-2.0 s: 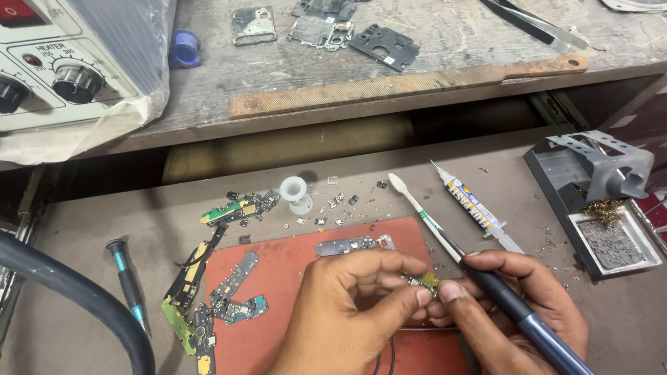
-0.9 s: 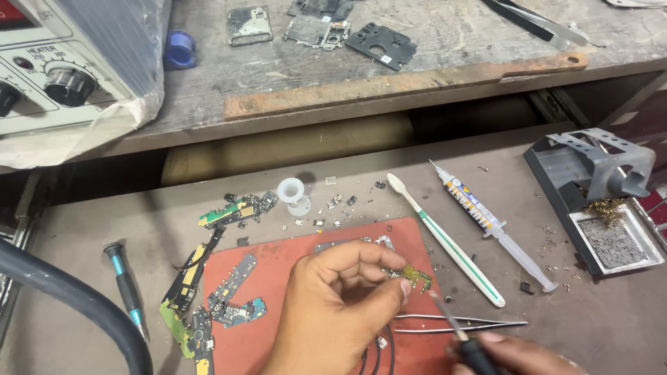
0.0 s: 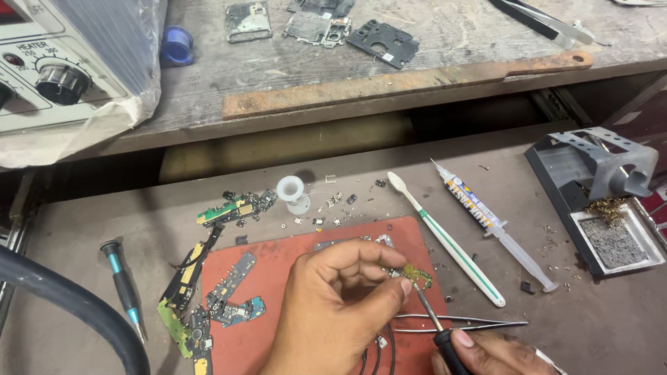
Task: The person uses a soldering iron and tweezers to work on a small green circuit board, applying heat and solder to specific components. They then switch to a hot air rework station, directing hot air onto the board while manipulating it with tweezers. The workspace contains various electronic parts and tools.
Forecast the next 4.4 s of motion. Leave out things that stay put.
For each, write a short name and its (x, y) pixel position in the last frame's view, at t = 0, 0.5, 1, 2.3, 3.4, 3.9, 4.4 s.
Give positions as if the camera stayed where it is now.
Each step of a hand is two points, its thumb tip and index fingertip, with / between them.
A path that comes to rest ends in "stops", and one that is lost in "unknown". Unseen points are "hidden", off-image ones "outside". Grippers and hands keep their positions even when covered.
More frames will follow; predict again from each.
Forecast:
right hand: (456, 344)/(453, 336) (453, 342)/(450, 339) (454, 342)/(451, 342) (451, 341)/(446, 348) (453, 339)/(446, 353) (459, 339)/(450, 356) (460, 337)/(450, 358)

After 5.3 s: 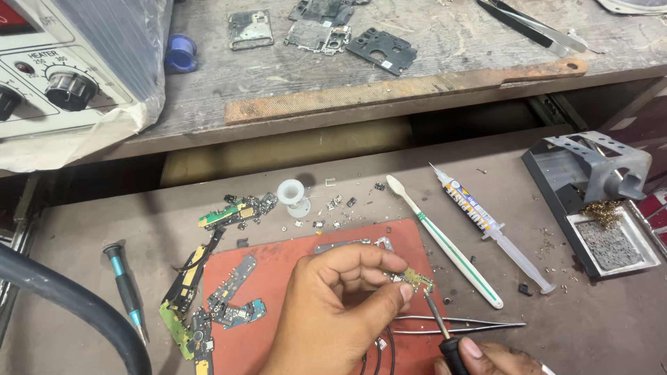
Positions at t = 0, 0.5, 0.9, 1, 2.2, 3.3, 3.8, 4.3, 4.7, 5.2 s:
blue-handled soldering iron: (452, 354) (511, 322) (518, 311) (518, 311) (518, 315) (523, 319) (551, 323) (568, 304) (645, 259) outside
small green circuit board: (413, 278) (422, 281) (424, 278) (418, 272) (419, 268) (420, 276) (438, 262) (418, 164) (324, 176) (332, 232)
thin black cable: (393, 356) (393, 356) (393, 356) (393, 356) (393, 356) (393, 356) (393, 356) (411, 299) (447, 253) (487, 204)
left hand: (403, 293)/(404, 275) (408, 294)/(411, 277) (416, 303)/(426, 257) (414, 305)/(420, 239) (379, 280)/(392, 244) (405, 294)/(402, 234) (397, 262)/(415, 243) (380, 183)/(384, 156) (292, 195)/(295, 186) (300, 253)/(306, 226)
right hand: (460, 348)/(457, 350) (474, 304)/(484, 282) (461, 293)/(476, 265) (462, 292)/(477, 264) (462, 293)/(478, 266) (466, 298)/(480, 270) (513, 293)/(504, 261) (480, 279)/(506, 233) (543, 227)/(574, 182) (621, 191)/(665, 162)

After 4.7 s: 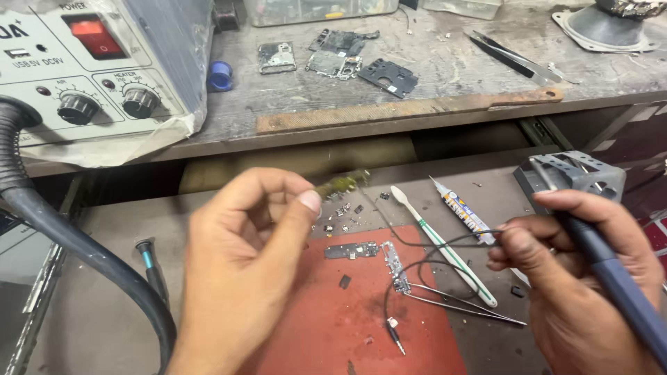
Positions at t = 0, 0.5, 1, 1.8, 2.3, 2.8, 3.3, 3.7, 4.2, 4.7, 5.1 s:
blue-handled soldering iron: (602, 260) (655, 204) (625, 228) (576, 268) (517, 305) (511, 328) (443, 310) (493, 334) (614, 277) (526, 298) (462, 306)
small green circuit board: (339, 185) (342, 236) (335, 232) (359, 267) (363, 333) (353, 323) (352, 320) (365, 308) (414, 241) hidden hidden
thin black cable: (438, 248) (473, 214) (463, 229) (446, 255) (446, 255) (446, 255) (446, 255) (443, 268) (504, 263) (458, 264) (462, 276)
left hand: (313, 199)/(315, 193) (314, 252)/(320, 230) (305, 254)/(312, 231) (343, 295)/(345, 274) (378, 359)/(362, 325) (358, 368)/(340, 289) (359, 366)/(341, 277) (371, 346)/(365, 270) (426, 263)/(416, 204) (373, 241)/(391, 216) (370, 270)/(383, 266)
right hand: (520, 234)/(545, 197) (588, 208)/(622, 184) unknown

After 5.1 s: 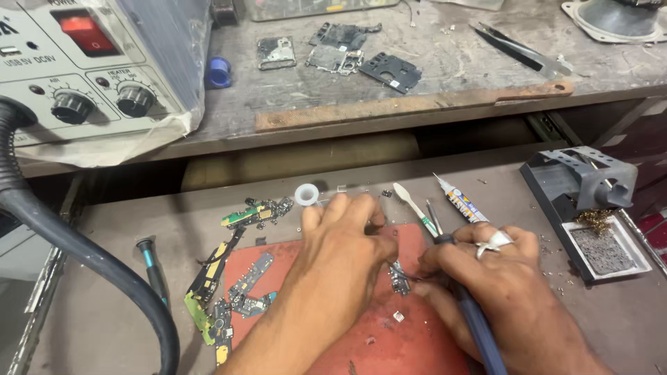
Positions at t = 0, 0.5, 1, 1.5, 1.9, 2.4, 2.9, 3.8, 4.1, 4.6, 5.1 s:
blue-handled soldering iron: (467, 302) (514, 269) (498, 291) (501, 280) (505, 259) (472, 310) (446, 334) (508, 297) (566, 300) (540, 288) (539, 297)
small green circuit board: hidden hidden (418, 302) (417, 296) (442, 229) stops
thin black cable: (468, 271) (473, 284) (457, 306) (460, 316) (462, 301) (485, 256) stops
grey circuit board: (398, 277) (398, 277) (394, 266) (396, 267) (390, 273) (383, 281) (385, 296) (386, 288) stops
left hand: (373, 265)/(387, 261) (397, 281)/(390, 229) (398, 306)/(386, 244) (405, 305)/(394, 241) (390, 310)/(386, 243) (399, 320)/(366, 254) (364, 293)/(372, 277) (361, 296)/(366, 282) (368, 301)/(373, 279) (367, 299)/(371, 283) (376, 306)/(375, 286)
right hand: (426, 292)/(428, 273) (485, 252)/(489, 236) (459, 286)/(449, 257) (457, 277)/(459, 258) (466, 239)/(475, 223) (426, 292)/(428, 272) (407, 335)/(415, 316) (470, 277)/(463, 236) (522, 277)/(492, 269) (481, 281)/(478, 273) (476, 287)/(473, 273)

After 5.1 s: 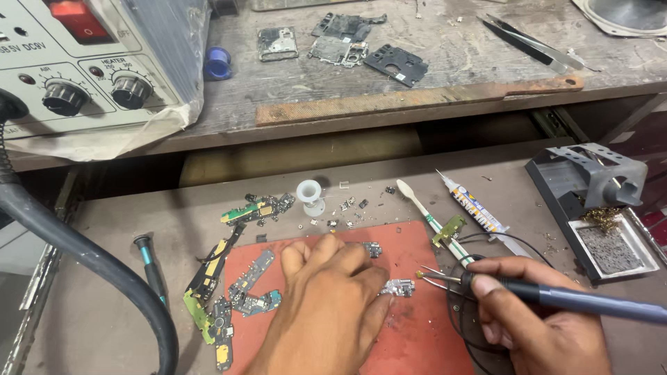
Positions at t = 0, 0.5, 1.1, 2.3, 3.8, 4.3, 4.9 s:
blue-handled soldering iron: (547, 297) (540, 314) (525, 324) (467, 353) (595, 324) (621, 327) (623, 325)
metal tweezers: (446, 283) (446, 283) (446, 283) (446, 283) (446, 283) (509, 307) (506, 300)
left hand: (381, 304)/(380, 284) (370, 310)/(374, 284) (359, 305)/(369, 287) (368, 301)/(372, 293) (424, 289)/(441, 283) (427, 274)/(461, 263) (426, 273)/(452, 249)
right hand: (482, 286)/(480, 271) (472, 303)/(474, 287) (462, 315)/(463, 288) (424, 337)/(434, 322) (543, 297)/(542, 286) (574, 304)/(578, 292) (572, 301)/(578, 287)

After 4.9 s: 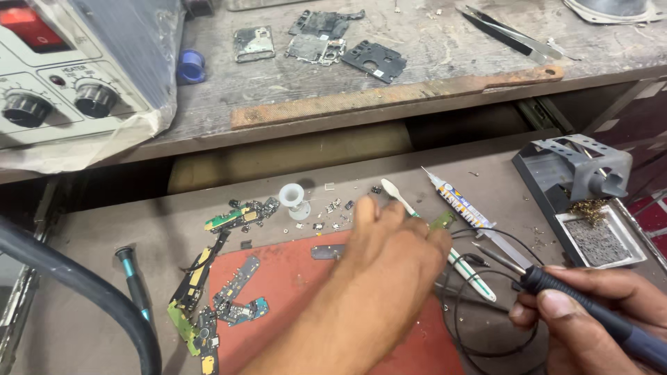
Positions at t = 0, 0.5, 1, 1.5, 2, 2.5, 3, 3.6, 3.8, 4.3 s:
blue-handled soldering iron: (602, 318) (603, 316) (585, 318) (516, 333) (480, 343) (476, 345) (472, 347) (454, 354) stops
metal tweezers: (474, 301) (372, 239) (373, 275) (357, 241) (321, 290) (314, 292) (317, 293) (314, 287) stops
left hand: (406, 273)/(432, 249) (327, 251)/(335, 242) (323, 284)/(337, 266) (340, 272)/(332, 252) (351, 311)/(351, 290) (342, 309)/(347, 291) (344, 311)/(347, 294) (343, 302)/(342, 290) (343, 301)/(341, 287) (344, 298)/(341, 282)
right hand: (553, 295)/(558, 282) (559, 291)/(566, 279) (534, 291)/(537, 280) (461, 313)/(463, 292) (431, 328)/(436, 302) (428, 334)/(434, 309) (427, 335)/(429, 310) (411, 340)/(419, 316) stops

